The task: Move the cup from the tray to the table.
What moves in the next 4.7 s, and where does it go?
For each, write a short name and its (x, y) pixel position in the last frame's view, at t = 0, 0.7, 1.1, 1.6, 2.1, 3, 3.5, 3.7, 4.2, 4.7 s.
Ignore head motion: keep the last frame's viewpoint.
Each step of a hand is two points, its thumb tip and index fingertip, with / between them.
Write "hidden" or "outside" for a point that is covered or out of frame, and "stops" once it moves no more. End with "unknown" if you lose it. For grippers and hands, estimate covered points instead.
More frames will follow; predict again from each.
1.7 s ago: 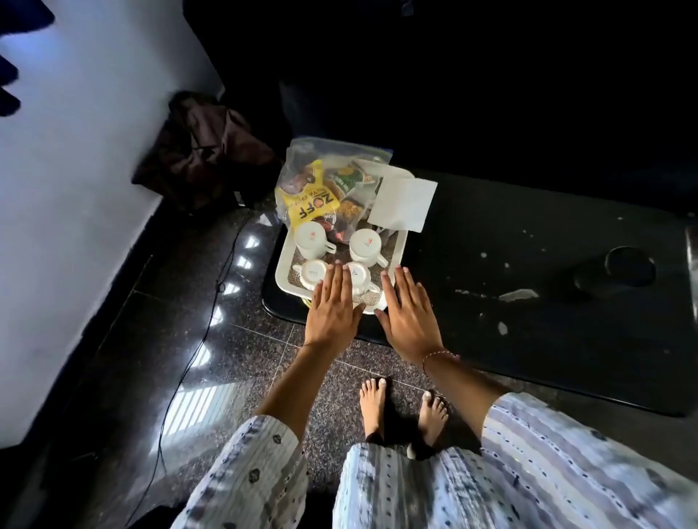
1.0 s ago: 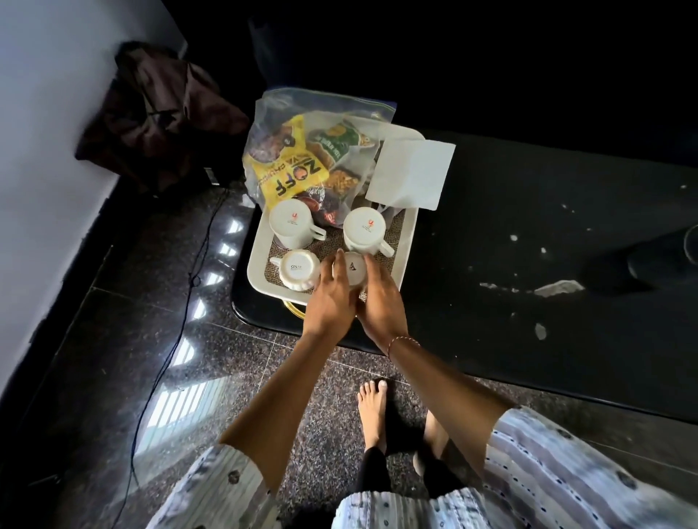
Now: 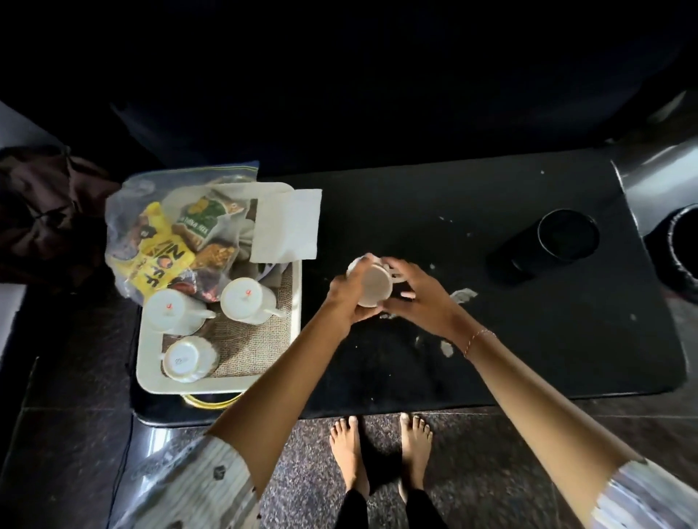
small white scalloped teacup: (371, 282) (367, 260) stops
small white scalloped teacup: (190, 359) (190, 359) (190, 359) (193, 355) (196, 351) (391, 309) (449, 256) stops
left hand: (372, 256)/(368, 274) (356, 264)/(346, 255) (335, 267)/(333, 258) (216, 335)/(183, 316) (215, 349)/(183, 337) (384, 296)/(372, 289) (434, 254)/(434, 247) (433, 246)/(433, 241) (427, 247)/(424, 234) (270, 299)/(236, 273)
right hand: (379, 300)/(382, 259) (391, 259)/(377, 249) (382, 264)/(386, 236) (226, 344)/(211, 321) (212, 384)/(195, 337) (371, 331)/(383, 287) (438, 278)/(449, 239) (440, 270)/(450, 231) (436, 280)/(449, 230) (280, 313)/(276, 260)

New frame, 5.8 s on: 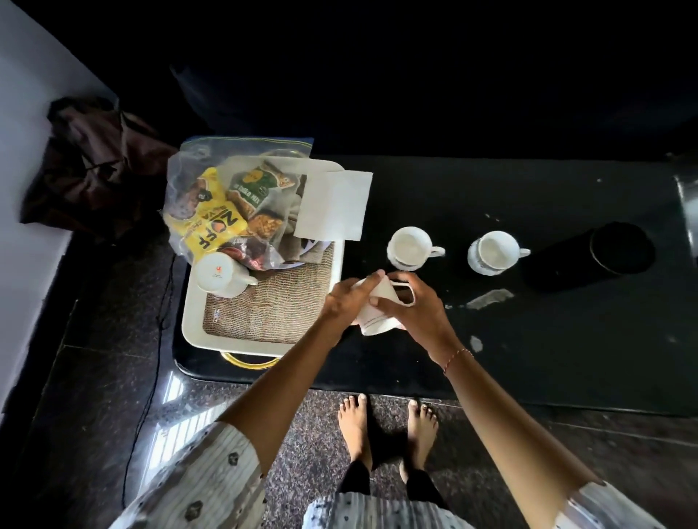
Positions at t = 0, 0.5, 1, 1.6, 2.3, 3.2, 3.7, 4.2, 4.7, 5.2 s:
white mug with red base logo: (380, 305) (410, 314) (411, 312) (408, 317) stops
white mug with red base logo: (222, 275) (222, 275) (222, 275) (222, 275) (218, 270) (368, 269) (514, 309) (505, 318) stops
left hand: (381, 270)/(373, 286) (403, 286)/(408, 295) (397, 304)/(396, 296) (341, 286)/(341, 272) (230, 273)/(195, 251) (371, 247)/(370, 239) (513, 286)/(500, 270) (487, 318)/(487, 300) (485, 311)/(480, 300) (387, 237)/(386, 218)
right hand: (369, 298)/(383, 275) (432, 296)/(417, 297) (433, 297)/(421, 298) (385, 284)/(391, 264) (229, 286)/(218, 253) (371, 242)/(370, 249) (546, 281)/(517, 273) (524, 319)/(515, 313) (513, 313)/(508, 297) (412, 250)/(415, 219)

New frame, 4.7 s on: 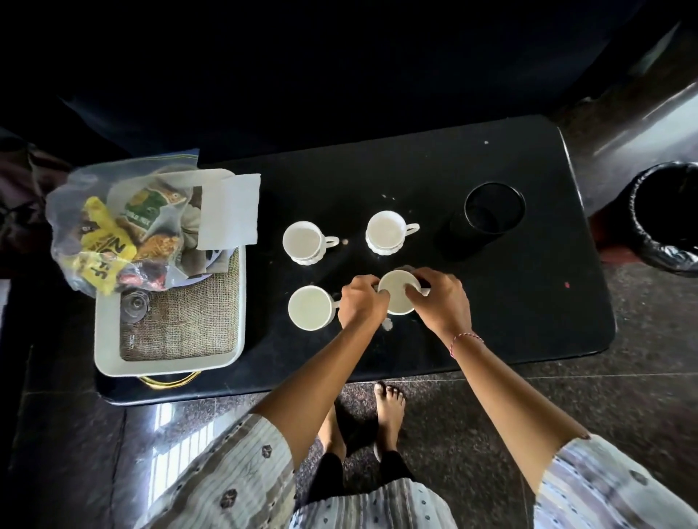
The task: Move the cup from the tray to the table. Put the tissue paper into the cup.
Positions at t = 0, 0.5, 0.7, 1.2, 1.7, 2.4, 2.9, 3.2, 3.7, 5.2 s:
white tissue paper: (229, 210) (229, 210) (229, 210) (235, 203) (234, 201) (309, 179) (390, 192) (438, 185) (509, 181) (471, 205)
left hand: (381, 291)/(382, 281) (264, 238)/(264, 219) (221, 235)/(211, 208) (232, 220)/(222, 190) (232, 217)/(225, 190) (300, 155)/(286, 164) (385, 167)/(380, 173) (426, 147)/(424, 165) (485, 177)/(488, 167) (435, 171)/(427, 159)
right hand: (408, 288)/(404, 274) (293, 246)/(292, 215) (238, 231)/(243, 196) (236, 211)/(266, 178) (248, 195)/(249, 199) (314, 169)/(305, 163) (393, 174)/(386, 180) (449, 158)/(438, 170) (515, 179)/(515, 165) (476, 170)/(465, 153)

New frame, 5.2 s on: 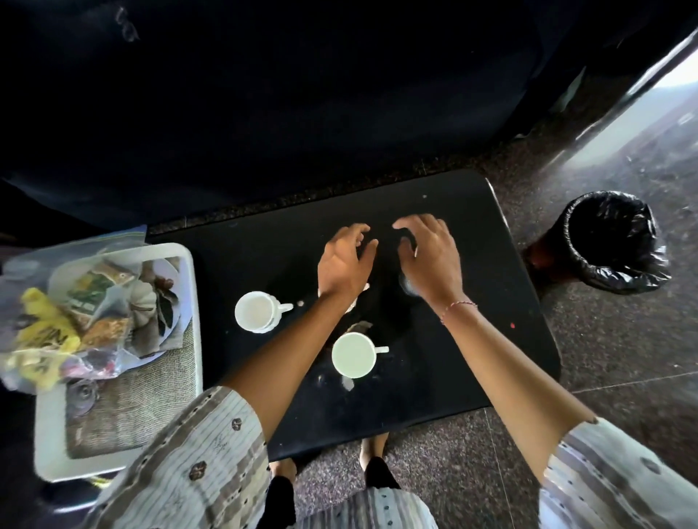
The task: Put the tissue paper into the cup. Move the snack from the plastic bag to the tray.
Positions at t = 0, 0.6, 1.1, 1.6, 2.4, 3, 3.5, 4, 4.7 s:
clear zip plastic bag: (68, 312) (68, 312) (70, 313) (103, 312) (121, 315) (114, 321) (99, 353) (88, 363) (68, 375)
yellow Zoff snack packet: (39, 338) (39, 338) (39, 338) (47, 324) (68, 309) (57, 330) (48, 349) (118, 272) (117, 295)
green snack packet: (95, 290) (95, 290) (95, 290) (120, 300) (134, 323) (119, 332) (116, 359) (87, 363) (62, 382)
dark and orange snack mix packet: (98, 345) (98, 345) (98, 345) (107, 360) (106, 372) (89, 384) (80, 414) (72, 426) (47, 429)
left hand: (373, 239)/(366, 226) (100, 288)/(85, 266) (83, 315)/(50, 286) (104, 333)/(87, 282) (49, 324)/(27, 326) (30, 335)/(34, 318) outside/(18, 381) outside (109, 376)/(116, 346)
right hand: (409, 237)/(397, 221) (147, 287)/(162, 252) (73, 313)/(76, 260) (95, 274)/(112, 234) (149, 285)/(126, 291) unknown

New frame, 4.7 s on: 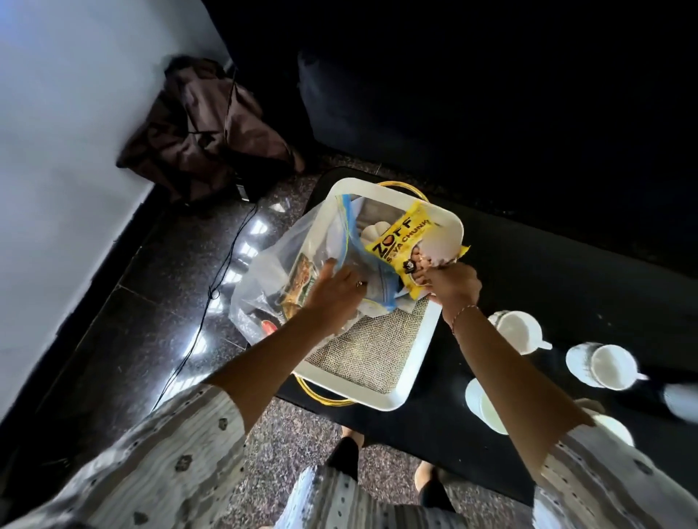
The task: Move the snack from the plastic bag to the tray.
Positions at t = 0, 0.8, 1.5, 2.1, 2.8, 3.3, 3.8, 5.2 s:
clear zip plastic bag: (311, 278) (308, 279) (313, 280) (321, 274) (305, 287) (320, 286) (333, 284) (295, 309)
green snack packet: (311, 284) (332, 294) (343, 282) (403, 228) (389, 230) stops
dark and orange snack mix packet: (279, 314) hidden hidden (284, 314) (274, 329) (309, 321) (304, 323) (407, 320)
left hand: (350, 304)/(362, 279) (327, 324)/(305, 270) (330, 326)/(306, 267) (373, 316)/(372, 256) (328, 306)/(321, 278) (263, 303)/(255, 303) (288, 282)/(278, 286) (247, 288)/(246, 296)
right hand: (423, 273)/(436, 273) (353, 273)/(349, 270) (340, 281)/(344, 266) (393, 217)/(417, 203) (347, 292)/(334, 296) (342, 294)/(334, 300) (320, 289)/(318, 278) (352, 299)/(364, 296)

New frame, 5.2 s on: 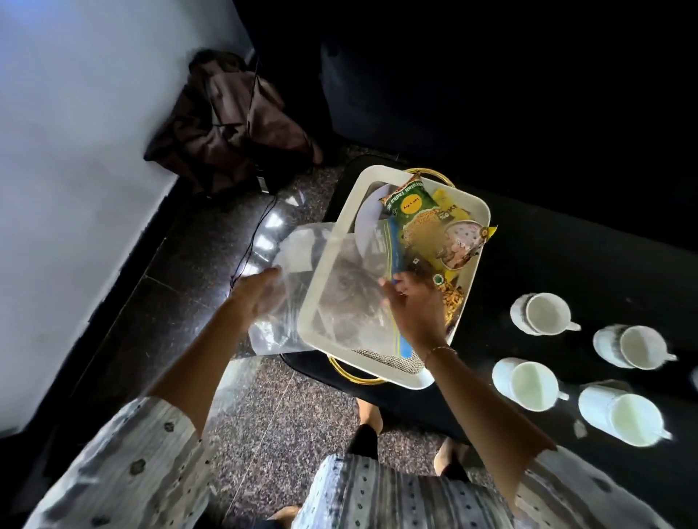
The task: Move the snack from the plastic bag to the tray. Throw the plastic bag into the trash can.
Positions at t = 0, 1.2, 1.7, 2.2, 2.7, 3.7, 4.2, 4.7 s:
clear zip plastic bag: (327, 290) (397, 240) outside outside outside outside outside outside
left hand: (280, 271)/(279, 278) (364, 193)/(394, 201) outside/(674, 235) outside outside outside outside outside
right hand: (384, 280)/(393, 278) (386, 201)/(389, 189) outside outside outside outside outside outside

